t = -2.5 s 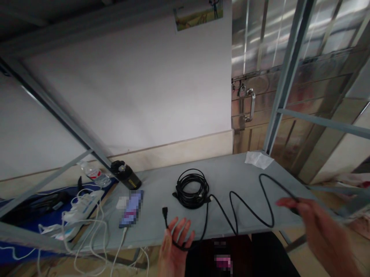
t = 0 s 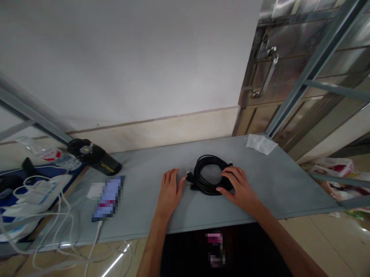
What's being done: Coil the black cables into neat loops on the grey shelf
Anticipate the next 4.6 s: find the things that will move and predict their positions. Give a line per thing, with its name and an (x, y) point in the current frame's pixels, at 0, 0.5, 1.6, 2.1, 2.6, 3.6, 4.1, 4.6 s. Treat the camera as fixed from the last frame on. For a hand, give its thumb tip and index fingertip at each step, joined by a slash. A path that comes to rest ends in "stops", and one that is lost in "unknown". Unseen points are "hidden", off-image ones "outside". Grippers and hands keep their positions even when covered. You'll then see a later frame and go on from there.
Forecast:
black HDMI cable: (210, 174) (212, 173) (212, 173) (212, 173) (212, 173) (234, 160) (261, 133) outside
left hand: (184, 180)/(182, 170) (176, 178)/(176, 171) (177, 177)/(178, 174) (168, 174)/(172, 174) (165, 174)/(170, 176) (166, 176)/(171, 177) (167, 177)/(171, 178) (185, 191)/(187, 184)
right hand: (218, 189)/(220, 178) (237, 144)/(234, 156) (234, 146)/(234, 160) (233, 148)/(234, 161) (228, 155)/(232, 162) (229, 178)/(233, 171) (275, 123)/(264, 135) unknown

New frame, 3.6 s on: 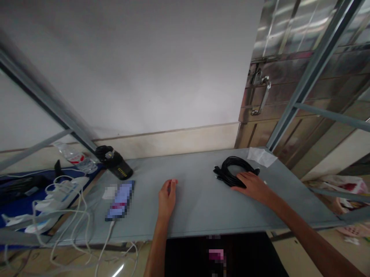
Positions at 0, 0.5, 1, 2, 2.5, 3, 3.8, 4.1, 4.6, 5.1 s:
black HDMI cable: (236, 170) (258, 145) (312, 106) (227, 216) (219, 206) (214, 213) (180, 206) (180, 199) (181, 197) (173, 192)
black HDMI cable: hidden hidden hidden hidden hidden hidden hidden (239, 172) (241, 173) (271, 172)
left hand: (174, 180)/(178, 183) (176, 181)/(178, 183) (192, 193)/(193, 189) (160, 233)/(166, 220) (103, 226)/(111, 221) (142, 227)/(148, 218) (170, 200)/(156, 195) (170, 194)/(158, 186) (194, 213)/(188, 204) (186, 202)/(184, 196)
right hand: (231, 186)/(235, 181) (267, 137)/(260, 148) outside/(364, 125) (256, 211)/(264, 211) unknown

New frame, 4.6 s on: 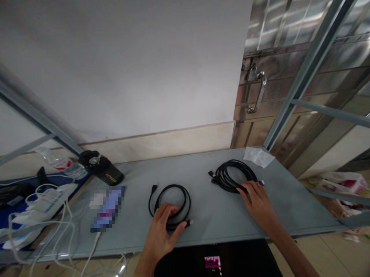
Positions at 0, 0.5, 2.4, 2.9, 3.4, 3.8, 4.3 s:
black HDMI cable: (171, 205) (163, 200) (160, 201) (160, 201) (160, 201) hidden hidden
black HDMI cable: (236, 176) (268, 175) (238, 230) (189, 237) (185, 240) (160, 204) (158, 200)
left hand: (185, 222)/(179, 212) (177, 210)/(175, 203) (86, 259)/(104, 253) (157, 240)/(176, 228) (153, 243)/(178, 242) (145, 201)/(153, 198) (147, 200)/(137, 193)
right hand: (239, 191)/(240, 187) (279, 186)/(272, 191) unknown

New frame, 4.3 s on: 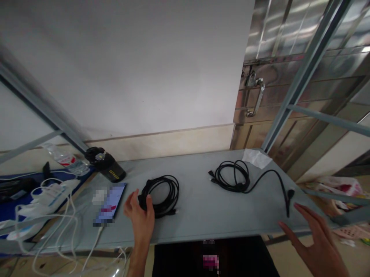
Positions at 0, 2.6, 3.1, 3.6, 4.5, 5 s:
black HDMI cable: (247, 178) (208, 176) (196, 207) (201, 226) (158, 198) (159, 202)
left hand: (150, 196)/(140, 189) (33, 229)/(58, 223) (165, 221)/(176, 208) unknown

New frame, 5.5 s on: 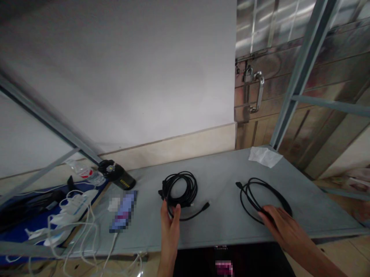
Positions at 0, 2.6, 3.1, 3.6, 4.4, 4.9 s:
black HDMI cable: (264, 200) (206, 246) (234, 233) (272, 215) (184, 182) (196, 184)
left hand: (181, 202)/(173, 197) (187, 252)/(201, 239) (207, 222)/(208, 207) (178, 190)/(176, 183) (176, 197)/(171, 191) (190, 196)/(182, 186)
right hand: (264, 218)/(260, 213) outside/(207, 266) unknown

